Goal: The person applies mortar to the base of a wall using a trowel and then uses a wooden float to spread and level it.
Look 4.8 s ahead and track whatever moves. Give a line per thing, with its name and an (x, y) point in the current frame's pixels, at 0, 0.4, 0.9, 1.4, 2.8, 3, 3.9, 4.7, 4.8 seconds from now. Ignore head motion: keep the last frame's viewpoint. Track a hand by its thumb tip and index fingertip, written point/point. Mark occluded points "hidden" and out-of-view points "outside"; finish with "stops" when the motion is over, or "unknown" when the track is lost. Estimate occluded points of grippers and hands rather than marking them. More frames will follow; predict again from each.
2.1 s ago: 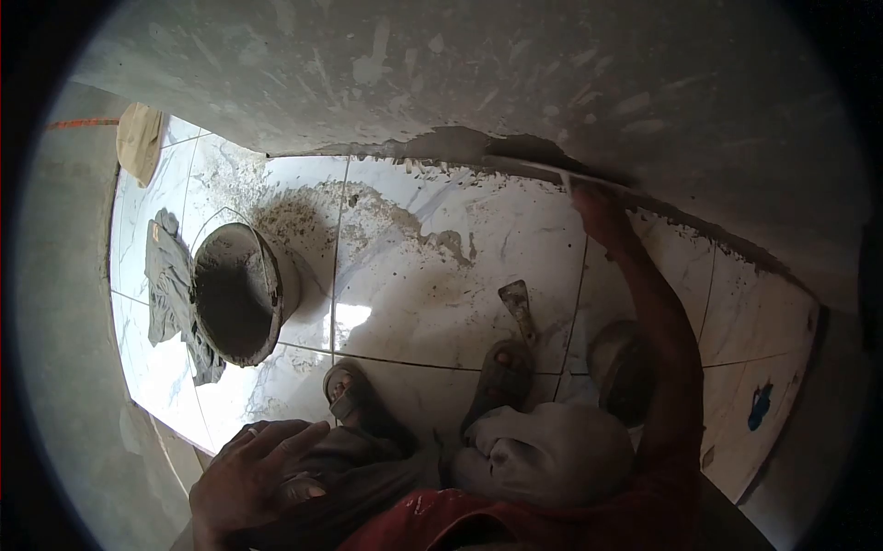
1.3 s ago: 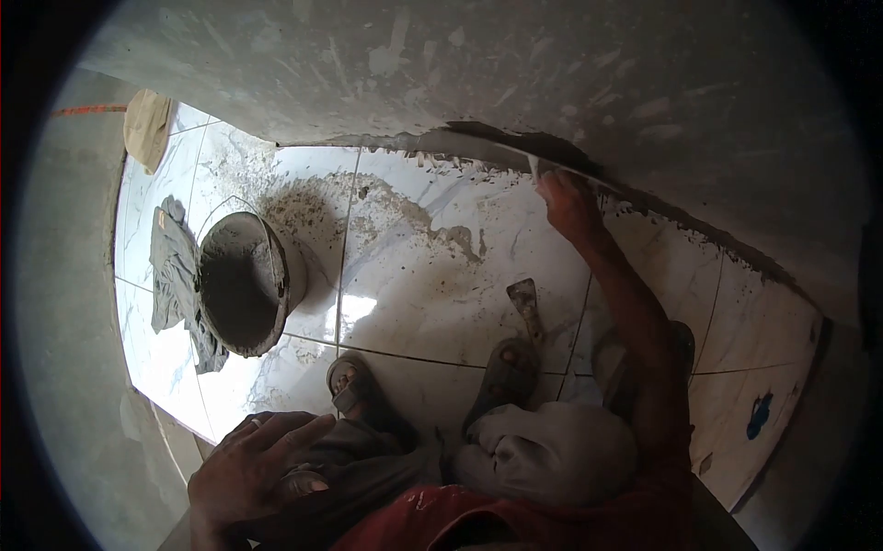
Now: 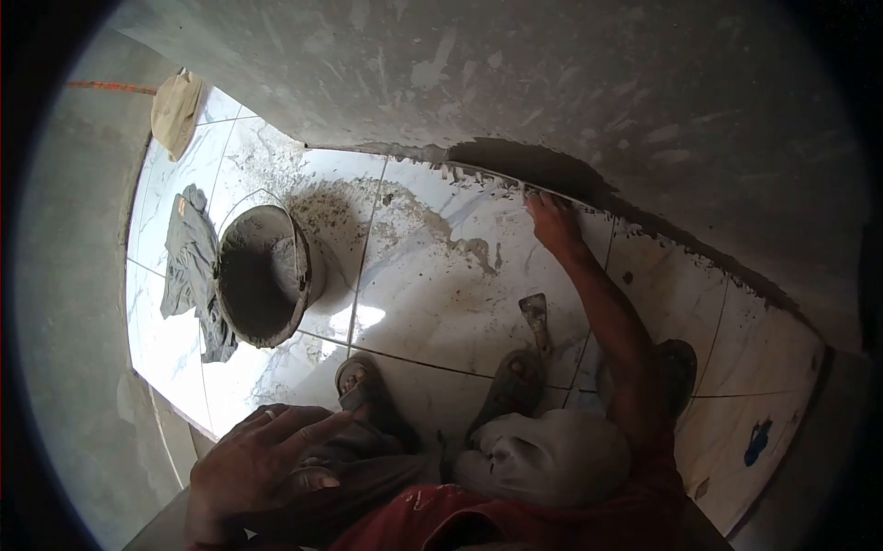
long wooden plastering float: (530, 186) (570, 164) (464, 166) (534, 197) (437, 155) (438, 142) (429, 157) (453, 163) (469, 159)
left hand: (341, 488)/(344, 411) (339, 481)/(346, 404) (337, 488)/(341, 416) (323, 497)/(327, 426) (333, 502)/(340, 429) (328, 500)/(333, 429) (330, 505)/(337, 434) (336, 506)/(339, 433) (337, 501)/(342, 428)
right hand: (530, 205)/(534, 201) (563, 200)/(569, 200) (472, 192)/(477, 186) (538, 216)/(539, 210) (443, 177)/(448, 172) (443, 176)/(449, 172) (433, 179)/(440, 174) (456, 185)/(463, 184) (471, 186)/(479, 185)

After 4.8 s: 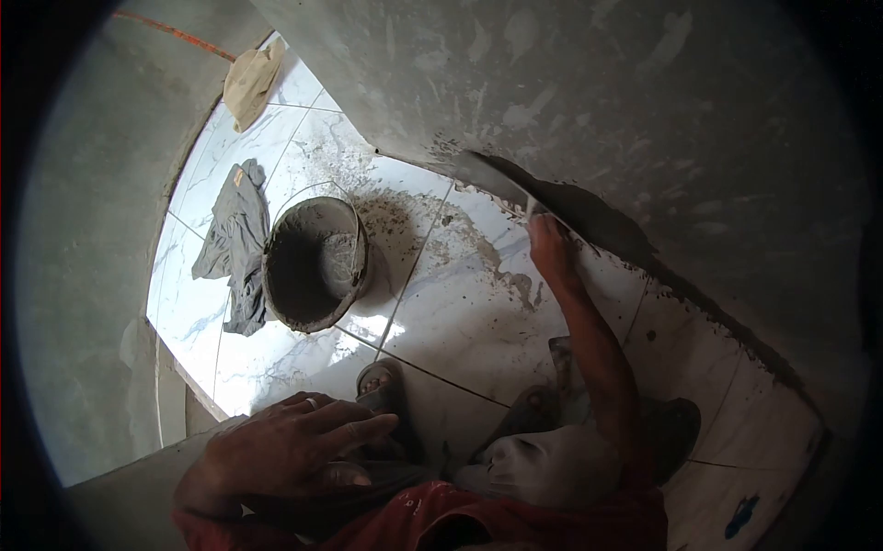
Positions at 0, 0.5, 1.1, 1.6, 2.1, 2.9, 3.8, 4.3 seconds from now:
long wooden plastering float: (533, 200) (496, 203) (466, 189) (485, 156) (442, 162) (448, 151) (413, 162) (405, 157)
left hand: (369, 484)/(392, 416) (355, 492)/(376, 424) (336, 494)/(350, 427) (352, 482)/(367, 415) (357, 489)/(373, 417) (339, 480)/(353, 411) stops
right hand: (530, 224)/(537, 225) (503, 227)/(504, 222) (474, 211)/(476, 207) (477, 189)/(484, 185) (445, 181)/(446, 179) (446, 178)/(452, 178) (418, 178)/(419, 170) (410, 179)/(417, 172)

